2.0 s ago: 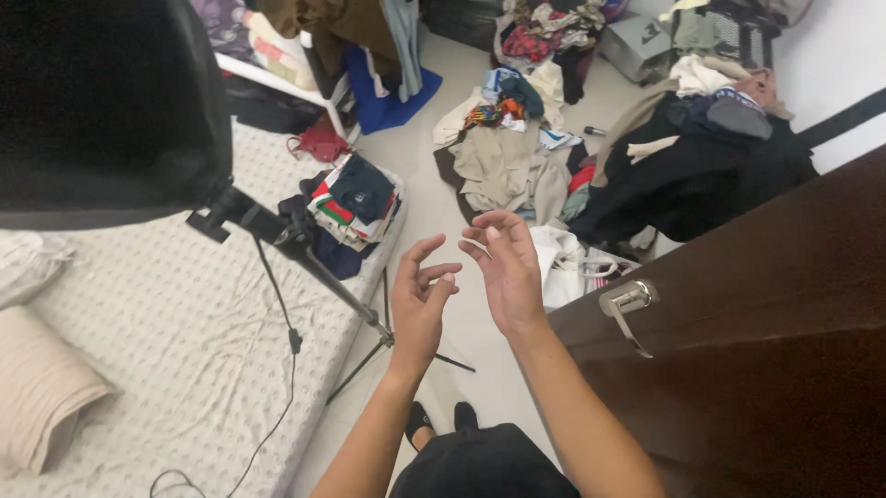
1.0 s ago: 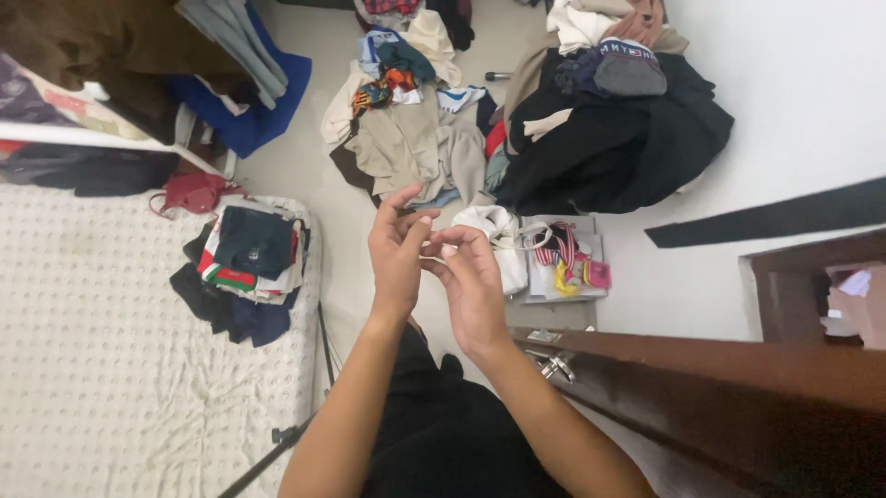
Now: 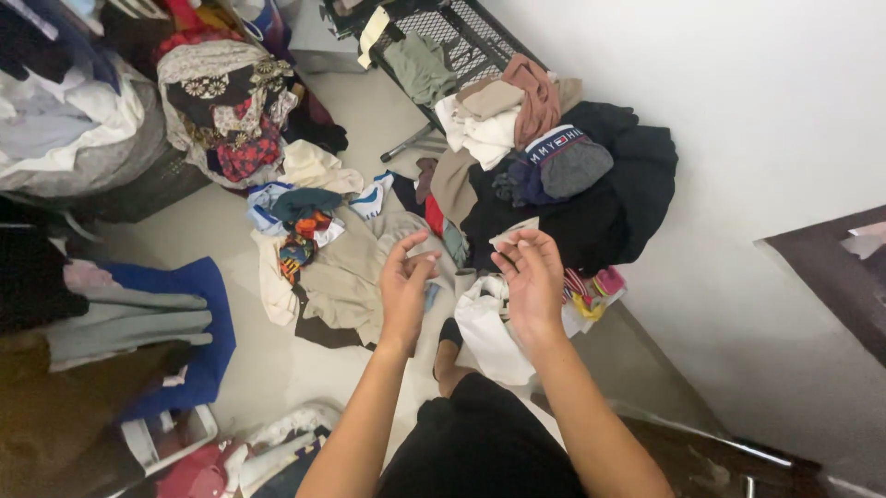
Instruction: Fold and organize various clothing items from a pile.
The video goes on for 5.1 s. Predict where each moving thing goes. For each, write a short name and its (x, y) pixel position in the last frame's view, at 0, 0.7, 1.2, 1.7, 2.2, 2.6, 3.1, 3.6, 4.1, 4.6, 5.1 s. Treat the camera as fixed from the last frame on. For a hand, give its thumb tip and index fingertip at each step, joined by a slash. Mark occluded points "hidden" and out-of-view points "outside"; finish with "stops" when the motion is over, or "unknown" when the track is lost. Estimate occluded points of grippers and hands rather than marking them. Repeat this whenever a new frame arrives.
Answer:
olive green shorts: (419, 66) (419, 66) (419, 66) (419, 66) (419, 66) (407, 87) (410, 87) (408, 12) outside outside outside
beige underwear with brown waistband: (490, 98) (490, 98) (480, 121) (477, 122) (477, 85) (463, 48) (458, 34) outside stops
left hand: (430, 259)/(425, 235) (454, 123)/(454, 111) (451, 95)/(451, 79) (453, 109)/(455, 105) (447, 91)/(457, 90) (414, 56)/(420, 42) (395, 65)/(400, 57) outside outside outside outside
right hand: (524, 244)/(524, 238) (581, 118)/(584, 114) (494, 105)/(511, 106) (475, 113)/(482, 117) (472, 85)/(479, 79) (463, 63)/(473, 58) (453, 80)/(464, 85) outside/(430, 4) outside outside outside

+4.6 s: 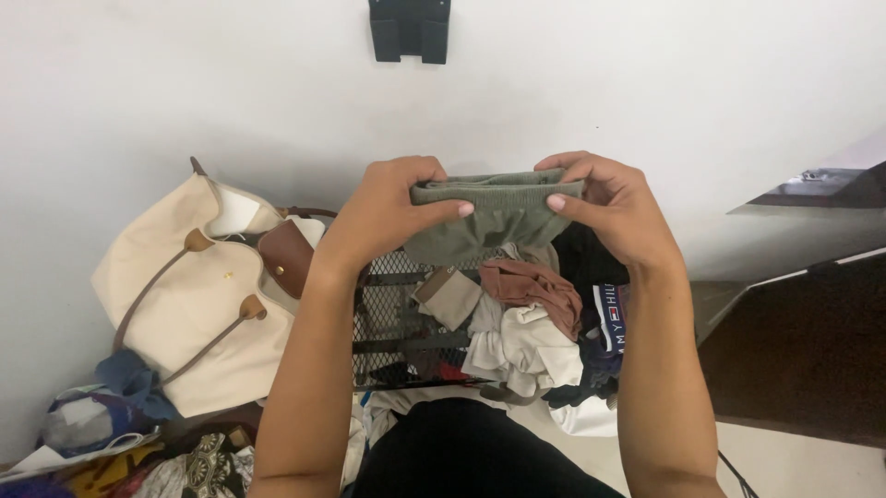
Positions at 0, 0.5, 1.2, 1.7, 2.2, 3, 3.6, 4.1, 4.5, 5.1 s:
olive green shorts: (491, 214) (477, 256) (454, 267) (481, 210) (450, 241) (447, 274) (451, 274) (460, 289) (465, 285) (457, 282)
dusty pink boxer briefs: (533, 289) (533, 289) (533, 289) (533, 289) (533, 289) (533, 289) (543, 284) (527, 268) (527, 271) (539, 272)
left hand: (467, 210)/(441, 205) (429, 191)/(442, 172) (466, 198)/(492, 204) (488, 264)/(491, 243) (417, 226)/(470, 235) (453, 306)/(422, 277) (443, 306)/(428, 280) (443, 311)/(434, 283) (450, 282)/(443, 268) (457, 296)/(445, 271)
right hand: (551, 201)/(560, 196) (577, 230)/(592, 208) (499, 242)/(483, 191) (522, 192)/(531, 164) (480, 283)/(475, 276) (463, 286)/(473, 273) (478, 285)/(488, 269) (549, 267)/(555, 265) (553, 270)/(559, 267) (566, 246)/(569, 248)

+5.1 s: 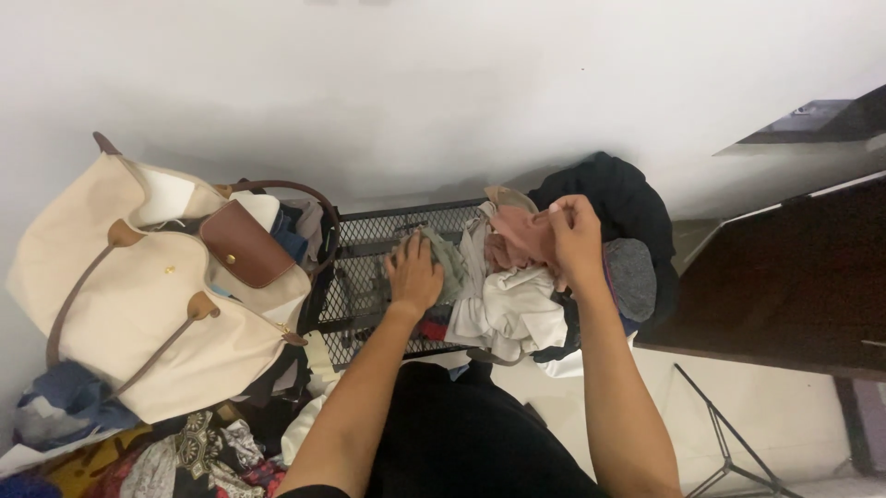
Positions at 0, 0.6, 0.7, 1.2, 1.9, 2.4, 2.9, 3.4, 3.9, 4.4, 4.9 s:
olive green shorts: (435, 263) (413, 308) stops
dusty pink boxer briefs: (523, 235) (548, 216) (536, 218) (468, 229) (522, 286) (461, 263) (441, 268) (406, 304) (427, 238) (444, 267) (446, 252)
left hand: (438, 265)/(423, 238) (511, 252)/(497, 208) (480, 221)/(487, 190) (374, 171)/(383, 138) (457, 248)/(472, 219) (446, 218)/(466, 229) (373, 221)/(386, 234) (425, 207)/(442, 200) (355, 243)/(365, 213) (352, 214)/(359, 223) (327, 226)/(342, 191)
right hand: (551, 208)/(555, 209) (592, 150)/(588, 151) (588, 150)/(585, 140) (549, 176)/(553, 159) (567, 162)/(566, 153) (533, 195)/(534, 194) (538, 221)/(529, 210) (480, 246)/(466, 227) (538, 215)/(536, 194) (569, 185)/(562, 182) (575, 200)/(566, 191)

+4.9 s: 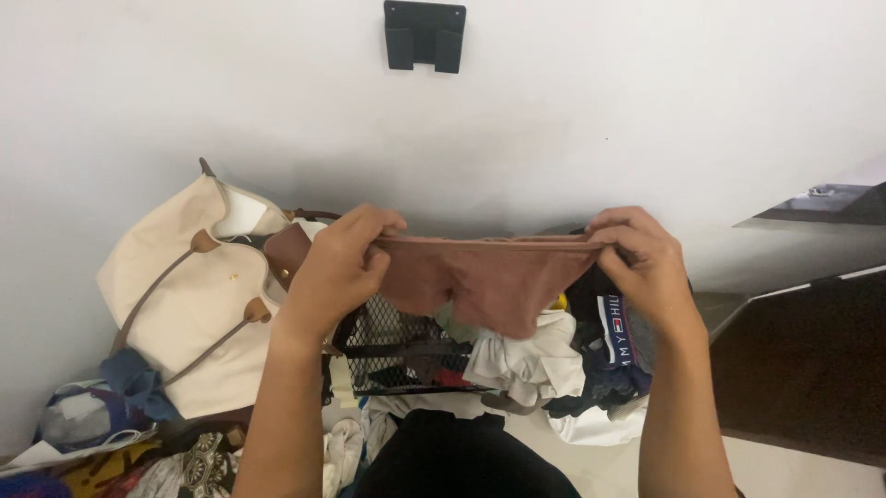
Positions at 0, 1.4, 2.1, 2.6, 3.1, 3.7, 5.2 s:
dusty pink boxer briefs: (487, 277) (501, 286) (481, 277) (489, 272) (462, 272) (492, 247) (475, 266)
left hand: (379, 251)/(397, 223) (386, 284)/(390, 258) (384, 287)/(365, 292) (380, 248)/(351, 248) (379, 241)/(350, 246) (456, 222)/(444, 215) (455, 292)/(457, 232)
right hand: (598, 251)/(589, 242) (630, 253)/(636, 275) (602, 236)/(610, 230) (615, 229)/(612, 223) (598, 225)/(602, 207) (522, 239)/(531, 241) (500, 275)/(498, 231)

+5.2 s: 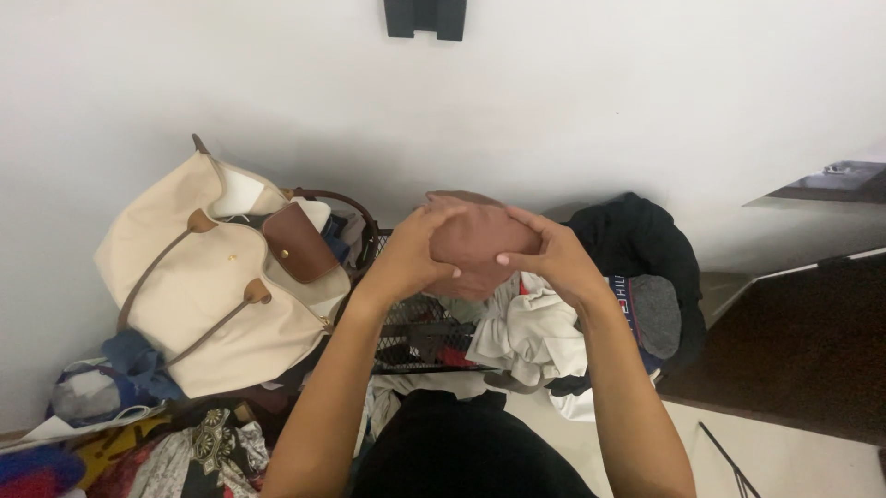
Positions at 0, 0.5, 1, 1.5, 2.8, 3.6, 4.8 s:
olive green shorts: (459, 295) (459, 295) (459, 295) (443, 274) (405, 304) (411, 313) (411, 313)
beige underwear with brown waistband: hidden hidden hidden (442, 257) (408, 273) stops
dusty pink boxer briefs: (478, 245) (468, 283) (421, 294) (407, 300) (444, 325) hidden hidden
small white garment: (543, 332) (543, 332) (543, 332) (543, 332) (543, 332) (543, 332) (602, 332)
pale garment with red and yellow stripe: (491, 329) (491, 329) (491, 329) (491, 329) (491, 329) (480, 273) (560, 284)
left hand: (457, 271)/(460, 209) (445, 264)/(444, 270) (398, 313)/(385, 295) (406, 337)/(406, 303) (413, 297)/(382, 279) (420, 310)/(402, 277) (501, 311)/(485, 297)
right hand: (503, 254)/(502, 209) (502, 270)/(496, 257) (453, 247)/(454, 238) (458, 287)/(484, 262) (438, 300)/(457, 276) (515, 274)/(517, 266) (648, 299)/(632, 295)

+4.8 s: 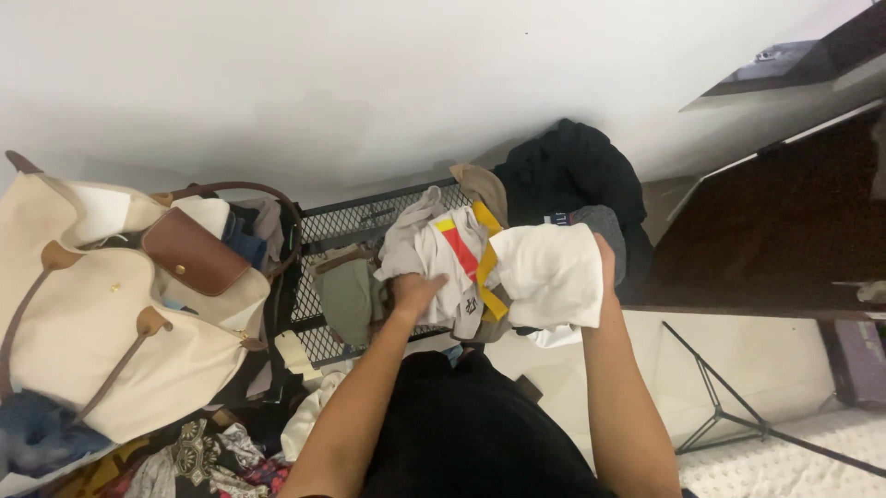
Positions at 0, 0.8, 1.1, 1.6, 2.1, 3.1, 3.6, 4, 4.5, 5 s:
small white garment: (548, 274) (466, 276) (445, 277) (417, 278) (417, 278) hidden hidden hidden hidden hidden
pale garment with red and yellow stripe: (436, 260) (410, 232) (519, 254) (699, 307) outside outside outside outside outside outside
left hand: (445, 273)/(428, 261) (413, 246)/(391, 203) (498, 285)/(488, 233) (596, 271)/(554, 217) (747, 368)/(735, 323) outside outside outside (877, 338)/(861, 332) (872, 330)/(854, 323)
right hand: (586, 232)/(569, 231) (469, 251)/(485, 217) (546, 238)/(512, 222) (644, 274)/(616, 253) (735, 370)/(721, 339) outside outside outside outside outside

